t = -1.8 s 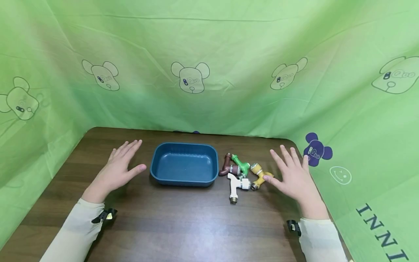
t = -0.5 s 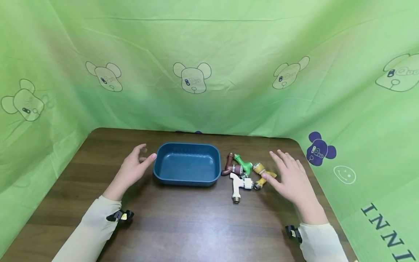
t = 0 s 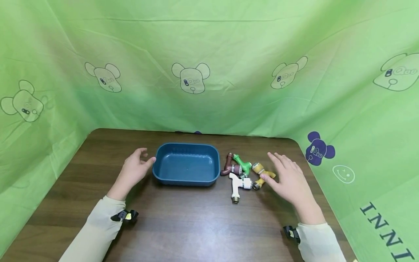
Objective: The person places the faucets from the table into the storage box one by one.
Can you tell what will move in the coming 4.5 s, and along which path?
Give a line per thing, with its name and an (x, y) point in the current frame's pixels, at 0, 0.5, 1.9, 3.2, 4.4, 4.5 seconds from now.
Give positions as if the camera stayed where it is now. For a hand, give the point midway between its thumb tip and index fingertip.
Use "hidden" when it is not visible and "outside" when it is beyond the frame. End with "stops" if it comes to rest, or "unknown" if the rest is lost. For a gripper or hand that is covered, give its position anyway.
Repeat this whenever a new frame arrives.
left hand: (161, 153) (165, 156) (170, 156) stops
right hand: (276, 164) (274, 164) (270, 168) (270, 174) stops

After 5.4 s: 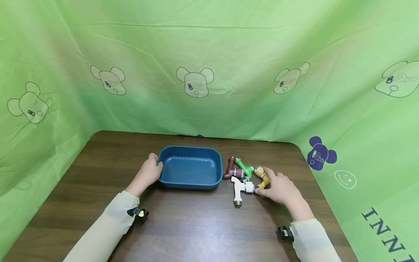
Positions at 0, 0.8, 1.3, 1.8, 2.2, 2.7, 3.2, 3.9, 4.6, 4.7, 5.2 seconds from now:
yellow faucet: (264, 177) (267, 176) (265, 173) (259, 169) (252, 166) (243, 162) (231, 160) (223, 159) (216, 158) (215, 159) (211, 158)
right hand: (271, 179) (273, 177) (272, 173) (266, 170) (260, 166) (250, 163) (238, 161) (230, 161) (222, 161) (222, 160) (218, 160)

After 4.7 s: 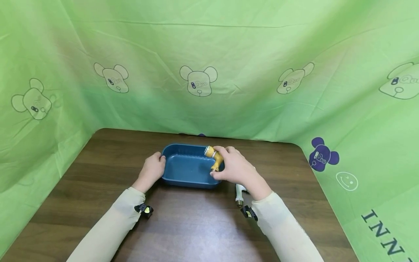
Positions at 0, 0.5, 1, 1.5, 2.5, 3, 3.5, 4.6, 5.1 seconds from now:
yellow faucet: (217, 158) (213, 157) (209, 157) (205, 157) (195, 159) (191, 159) (189, 159) (182, 159) (180, 160)
right hand: (224, 160) (220, 159) (216, 159) (211, 159) (202, 161) (198, 161) (195, 161) (189, 161) (187, 162)

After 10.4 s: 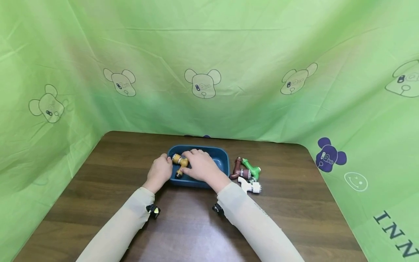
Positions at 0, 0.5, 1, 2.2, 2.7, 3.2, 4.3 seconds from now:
right hand: (193, 162) (196, 162) (205, 165) (230, 174) (241, 177) (251, 180) (257, 184)

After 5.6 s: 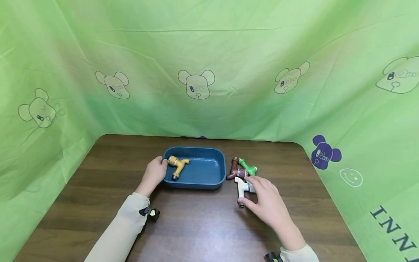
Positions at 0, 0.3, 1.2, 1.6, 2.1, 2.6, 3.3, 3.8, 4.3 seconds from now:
right hand: (253, 188) (253, 189) (251, 188) (252, 187) (248, 190) (247, 192) stops

